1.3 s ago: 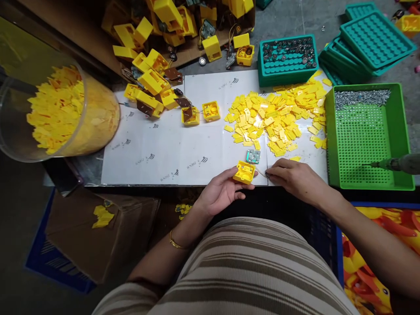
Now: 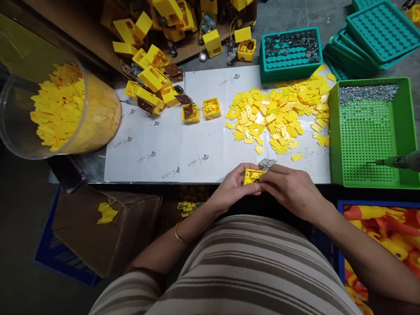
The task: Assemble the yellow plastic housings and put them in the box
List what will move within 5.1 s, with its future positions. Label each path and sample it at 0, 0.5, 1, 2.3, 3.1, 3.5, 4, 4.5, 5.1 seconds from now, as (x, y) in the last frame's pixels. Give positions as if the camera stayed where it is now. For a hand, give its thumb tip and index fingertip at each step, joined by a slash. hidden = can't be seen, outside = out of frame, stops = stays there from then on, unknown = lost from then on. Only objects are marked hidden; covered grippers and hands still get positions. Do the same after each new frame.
yellow plastic housing: (253, 178) (254, 192) (255, 188) (252, 177) (256, 181) (257, 188) (256, 187) (270, 174) (303, 168)
small circuit board: (266, 164) (269, 171) (267, 170) (262, 184) (254, 197) (257, 190) (256, 185) (271, 174) (303, 168)
electric screwdriver: (404, 161) (404, 161) (404, 161) (404, 161) (404, 161) (404, 161) (404, 161) outside outside
left hand: (262, 186)/(258, 171) (265, 196)/(264, 188) (265, 185)/(266, 184) (256, 181)/(258, 164) (257, 191)/(264, 171) (259, 196)/(268, 177) (263, 191)/(270, 176) (277, 174)/(275, 159) (313, 170)/(309, 160)
right hand: (261, 185)/(258, 187) (266, 174)/(262, 162) (269, 170)/(266, 165) (265, 199)/(261, 195) (267, 208)/(256, 199) (266, 190)/(258, 188) (263, 184)/(257, 181) outside outside

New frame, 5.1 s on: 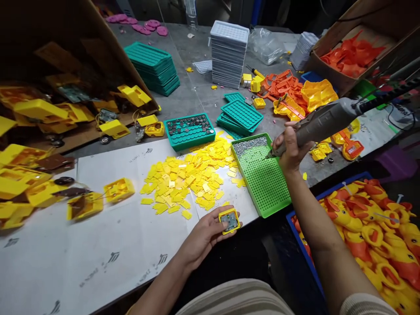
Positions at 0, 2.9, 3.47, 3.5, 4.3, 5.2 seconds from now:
yellow plastic housing: (229, 220) (200, 221) (188, 227) (188, 227) (182, 223) (158, 200)
electric screwdriver: (318, 125) (312, 179) stops
left hand: (234, 221)/(234, 208) (198, 222)/(204, 205) (186, 228)/(194, 208) (186, 228)/(194, 208) (183, 227)/(191, 205) (161, 201)/(164, 188)
right hand: (288, 127)/(286, 128) (248, 194)/(248, 183) (209, 133)/(208, 133) (209, 133)/(208, 133) (207, 133)/(206, 133) (177, 195)/(181, 199)

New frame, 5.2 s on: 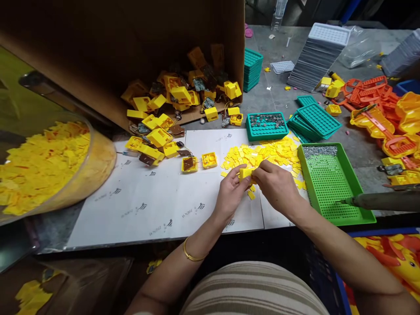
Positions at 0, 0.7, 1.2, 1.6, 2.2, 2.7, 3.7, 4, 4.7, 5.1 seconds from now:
yellow plastic housing: (245, 174) (246, 179) (244, 182) (248, 181) (249, 183) (247, 182) (244, 181) (246, 183) (246, 184) (257, 184)
left hand: (253, 175)/(247, 166) (255, 182)/(251, 174) (251, 181)/(247, 171) (250, 182)/(248, 170) (253, 184)/(250, 174) (249, 181)/(247, 172) (248, 186)/(242, 173) (249, 184)/(243, 173) (253, 188)/(246, 176) (262, 191)/(259, 177)
right hand: (256, 175)/(256, 179) (255, 181)/(252, 186) (255, 179)/(253, 182) (261, 174)/(261, 178) (258, 181)/(257, 187) (258, 181)/(254, 180) (247, 187)/(253, 181) (257, 182)/(257, 178) (257, 193)/(253, 187) (260, 192)/(259, 183)

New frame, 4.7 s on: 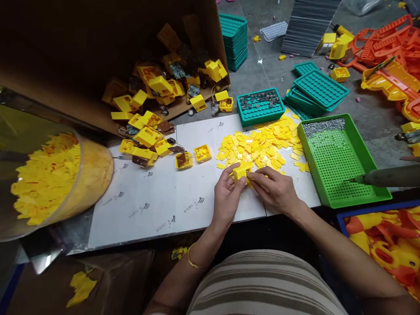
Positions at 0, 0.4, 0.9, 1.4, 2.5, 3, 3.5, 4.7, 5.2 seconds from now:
yellow plastic housing: (240, 173) (254, 172) (257, 169) (254, 177) (252, 180) (251, 180) (254, 181) (243, 180) (237, 173)
left hand: (248, 177)/(240, 165) (259, 179)/(255, 165) (261, 171)/(252, 160) (256, 177)/(252, 167) (258, 181)/(252, 170) (252, 179)/(249, 170) (256, 181)/(252, 172) (249, 175)/(243, 171) (234, 168)/(238, 164)
right hand: (254, 182)/(248, 176) (258, 180)/(257, 170) (267, 176)/(263, 169) (267, 173)/(262, 168) (259, 181)/(257, 183) (271, 177)/(266, 169) (266, 178)/(265, 174) (263, 103)/(258, 103) (251, 132)/(251, 132)

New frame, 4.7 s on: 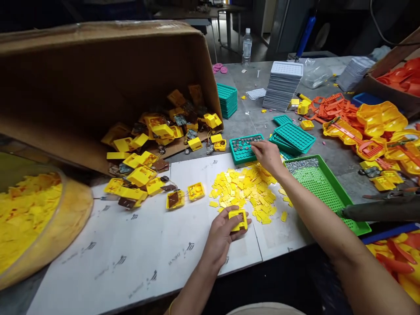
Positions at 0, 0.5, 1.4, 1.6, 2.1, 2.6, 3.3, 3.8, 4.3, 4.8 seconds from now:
yellow plastic housing: (238, 220) (232, 212) (235, 217) (236, 223) (237, 227) (235, 226) (236, 232) (234, 233) (214, 237) (216, 242)
left hand: (244, 215)/(237, 209) (230, 208)/(233, 203) (238, 213)/(238, 206) (241, 221)/(241, 212) (235, 223)/(240, 214) (230, 225)/(234, 215) (233, 232)/(235, 219) (232, 237)/(232, 218) (206, 246)/(216, 220) (217, 242)/(215, 227)
right hand: (253, 147)/(249, 146) (244, 172)/(244, 172) (243, 214)/(243, 217) (246, 221)/(247, 224) (243, 223)/(239, 216) (243, 234)/(240, 226) (245, 237)/(243, 234) (242, 240)/(241, 234) (221, 241)/(217, 239) (222, 243)/(222, 241)

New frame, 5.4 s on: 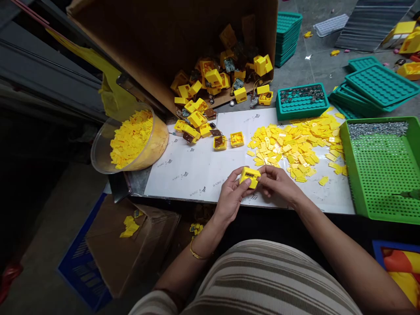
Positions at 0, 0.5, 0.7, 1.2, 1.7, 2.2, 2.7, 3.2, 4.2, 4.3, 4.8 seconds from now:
yellow plastic housing: (250, 178) (250, 174) (248, 173) (235, 160) (236, 159) (233, 162) (235, 159) (242, 157) (115, 252) (101, 263) hidden
left hand: (252, 180)/(247, 169) (253, 178)/(248, 166) (242, 172)/(246, 164) (240, 166)/(234, 151) (239, 166)/(241, 157) (236, 167)/(237, 159) (239, 163)/(237, 157) (243, 163)/(239, 159) (132, 218)/(143, 214) (156, 197)/(163, 197) (191, 129)/(181, 123)
right hand: (254, 178)/(257, 178) (255, 175)/(256, 174) (256, 173)/(256, 174) (261, 175)/(259, 176) (261, 178)/(258, 180) (260, 182)/(256, 182) (259, 187)/(255, 186) (260, 190)/(255, 189) (256, 194)/(256, 191) (254, 192)/(254, 190) (256, 193)/(252, 192)

